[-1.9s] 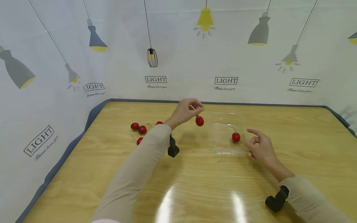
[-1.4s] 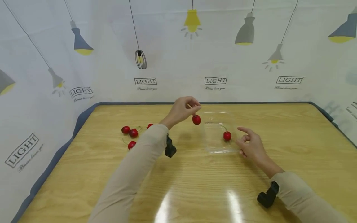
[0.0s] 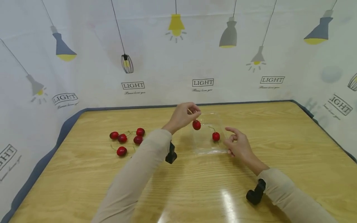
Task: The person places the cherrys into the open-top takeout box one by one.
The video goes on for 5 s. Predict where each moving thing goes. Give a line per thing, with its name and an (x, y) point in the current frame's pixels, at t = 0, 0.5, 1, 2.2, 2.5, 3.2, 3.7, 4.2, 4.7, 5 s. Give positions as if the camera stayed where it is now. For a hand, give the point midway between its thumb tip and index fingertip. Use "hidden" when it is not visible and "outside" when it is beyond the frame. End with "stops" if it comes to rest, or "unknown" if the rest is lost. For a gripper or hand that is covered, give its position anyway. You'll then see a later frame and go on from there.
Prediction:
red cherry with stem: (196, 125) (200, 127) (202, 127) (210, 127) (211, 126) (210, 128) (209, 130) (209, 131) (209, 132) (205, 135)
left hand: (200, 113) (204, 115) (206, 115) (209, 117) (210, 117) (211, 120) (211, 122) stops

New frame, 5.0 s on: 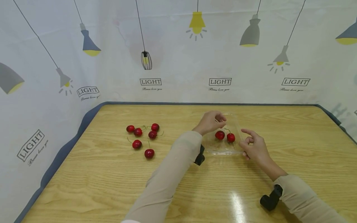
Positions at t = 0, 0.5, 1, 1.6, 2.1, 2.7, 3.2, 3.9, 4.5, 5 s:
left hand: (224, 122) (222, 120) (216, 119) (203, 120) (197, 126) (189, 131) (174, 124) (166, 127) (166, 130) (167, 133)

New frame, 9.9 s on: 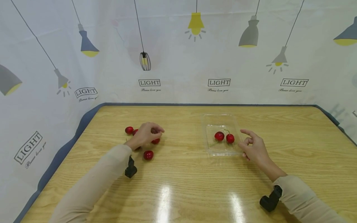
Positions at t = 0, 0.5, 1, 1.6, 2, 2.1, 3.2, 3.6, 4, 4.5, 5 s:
red cherry with stem: (156, 141) (160, 139) (164, 136) (171, 135) (178, 134) (180, 133) (190, 123) (197, 120) (203, 119) (209, 118) (215, 115)
left hand: (164, 132) (165, 131) (166, 130) (171, 128) (178, 127) (179, 126) (189, 116) (195, 114) (202, 113) (208, 112) (213, 109)

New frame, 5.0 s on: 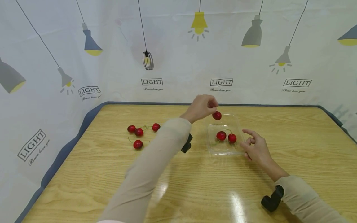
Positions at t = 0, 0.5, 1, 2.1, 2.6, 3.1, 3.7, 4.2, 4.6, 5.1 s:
red cherry with stem: (217, 115) (223, 117) (224, 123) (227, 130) (229, 132) stops
left hand: (215, 109) (221, 111) (222, 115) (224, 123) (224, 122) (223, 120) (220, 122) (205, 120) (195, 125) (182, 131)

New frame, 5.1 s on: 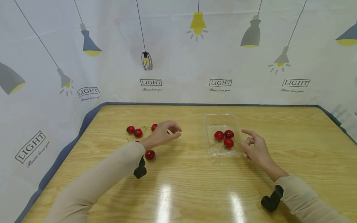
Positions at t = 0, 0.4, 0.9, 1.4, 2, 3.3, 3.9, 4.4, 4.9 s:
left hand: (181, 132) (175, 130) (169, 133) (164, 132) (156, 135) (156, 141) stops

